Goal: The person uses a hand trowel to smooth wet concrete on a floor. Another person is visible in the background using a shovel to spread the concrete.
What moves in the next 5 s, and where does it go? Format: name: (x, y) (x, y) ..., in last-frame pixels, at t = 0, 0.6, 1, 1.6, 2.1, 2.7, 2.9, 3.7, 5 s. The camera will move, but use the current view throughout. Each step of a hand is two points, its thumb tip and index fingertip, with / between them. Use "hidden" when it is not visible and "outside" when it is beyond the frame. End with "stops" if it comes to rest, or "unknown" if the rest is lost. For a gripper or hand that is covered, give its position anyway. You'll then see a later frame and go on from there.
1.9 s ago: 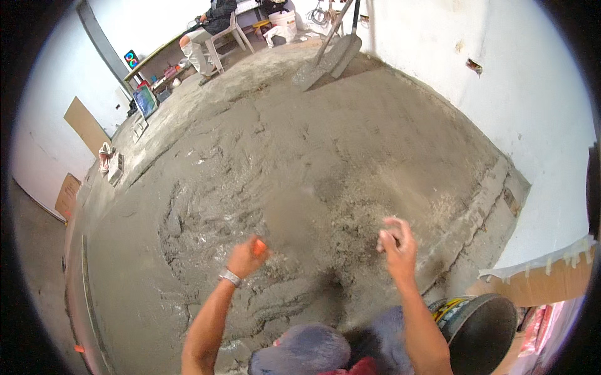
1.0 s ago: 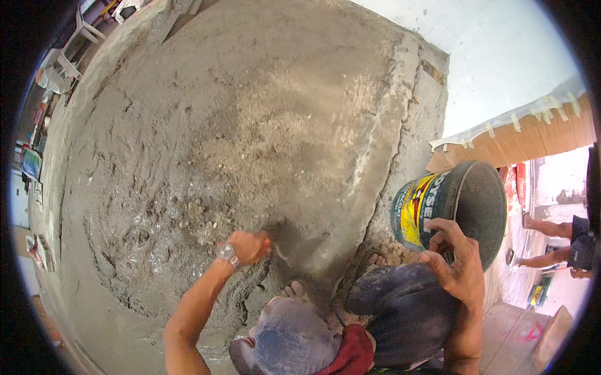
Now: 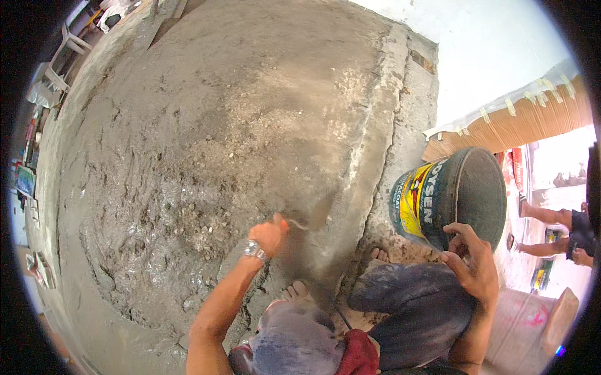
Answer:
hand trowel with orange handle: (308, 223) (287, 221) (310, 248) (296, 236) (300, 242) (288, 226) (298, 248) (312, 254) (265, 212)
left hand: (282, 227)/(272, 223) (267, 236)/(257, 233) (286, 248)/(277, 241) (274, 247)/(263, 240) (274, 245)/(262, 239) (264, 238)/(252, 234) (267, 247)/(256, 245) (283, 249)/(273, 244) (249, 229)/(236, 226)
right hand: (447, 258)/(452, 230) (443, 257)/(447, 232) (442, 259)/(446, 236) (445, 268)/(448, 245) (442, 269)/(444, 246) (436, 269)/(439, 248) (436, 268)/(439, 248) (437, 269)/(441, 251) (439, 270)/(443, 254)

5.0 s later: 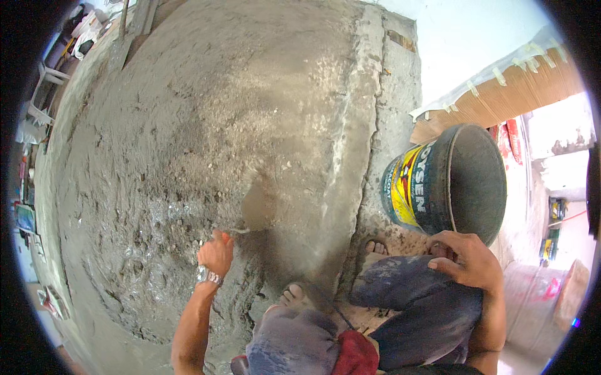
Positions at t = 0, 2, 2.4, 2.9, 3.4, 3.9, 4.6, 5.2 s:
hand trowel with orange handle: (250, 218) (236, 235) (177, 241) (289, 224) (265, 227) (256, 250) (202, 271) (310, 200)
left hand: (236, 238)/(223, 237) (215, 257)/(202, 257) (189, 272)/(182, 274) (272, 251)/(259, 246) (255, 257)/(244, 254) (245, 277)/(234, 272) (196, 301)/(186, 301) (282, 212)/(270, 206)
right hand: (434, 264)/(438, 245) (428, 263)/(429, 246) (427, 268)/(430, 249) (429, 267)/(432, 249) (427, 266)/(430, 247) (429, 266)/(432, 250) (422, 263)/(425, 245) (433, 270)/(437, 250)

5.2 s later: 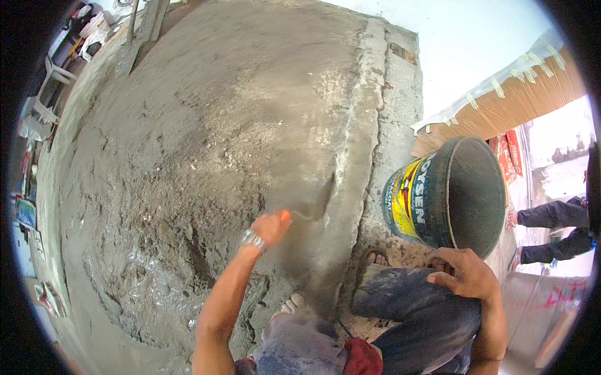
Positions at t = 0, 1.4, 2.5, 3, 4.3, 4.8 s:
hand trowel with orange handle: (315, 211) (309, 226) (294, 248) (302, 247) (281, 218) (229, 191)
left hand: (286, 222)/(275, 216) (282, 237)/(266, 236) (264, 252)/(251, 247) (276, 251)/(261, 246) (263, 232)/(247, 231) (205, 213)/(192, 217)
right hand: (432, 280)/(436, 261) (424, 279)/(427, 261) (431, 283)/(435, 267) (430, 282)/(434, 267) (432, 281)/(436, 265) (416, 276)/(421, 261)

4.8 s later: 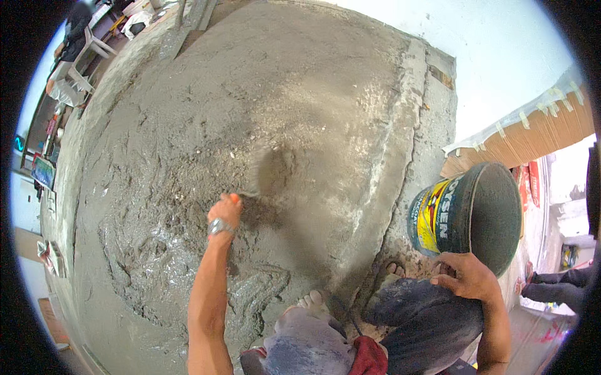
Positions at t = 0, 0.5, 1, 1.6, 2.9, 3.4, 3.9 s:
hand trowel with orange handle: (264, 185) (206, 231) (359, 136) (222, 178) (173, 228) (343, 192) (195, 222)
left hand: (237, 202)/(224, 204) (216, 261)/(212, 259) outside/(252, 350) outside outside outside outside
right hand: (435, 282)/(440, 270) (249, 272)/(258, 258) (343, 162)/(354, 158) (235, 210)/(235, 204) (199, 249)/(198, 237) (345, 216)/(349, 212) (217, 250)/(220, 237)

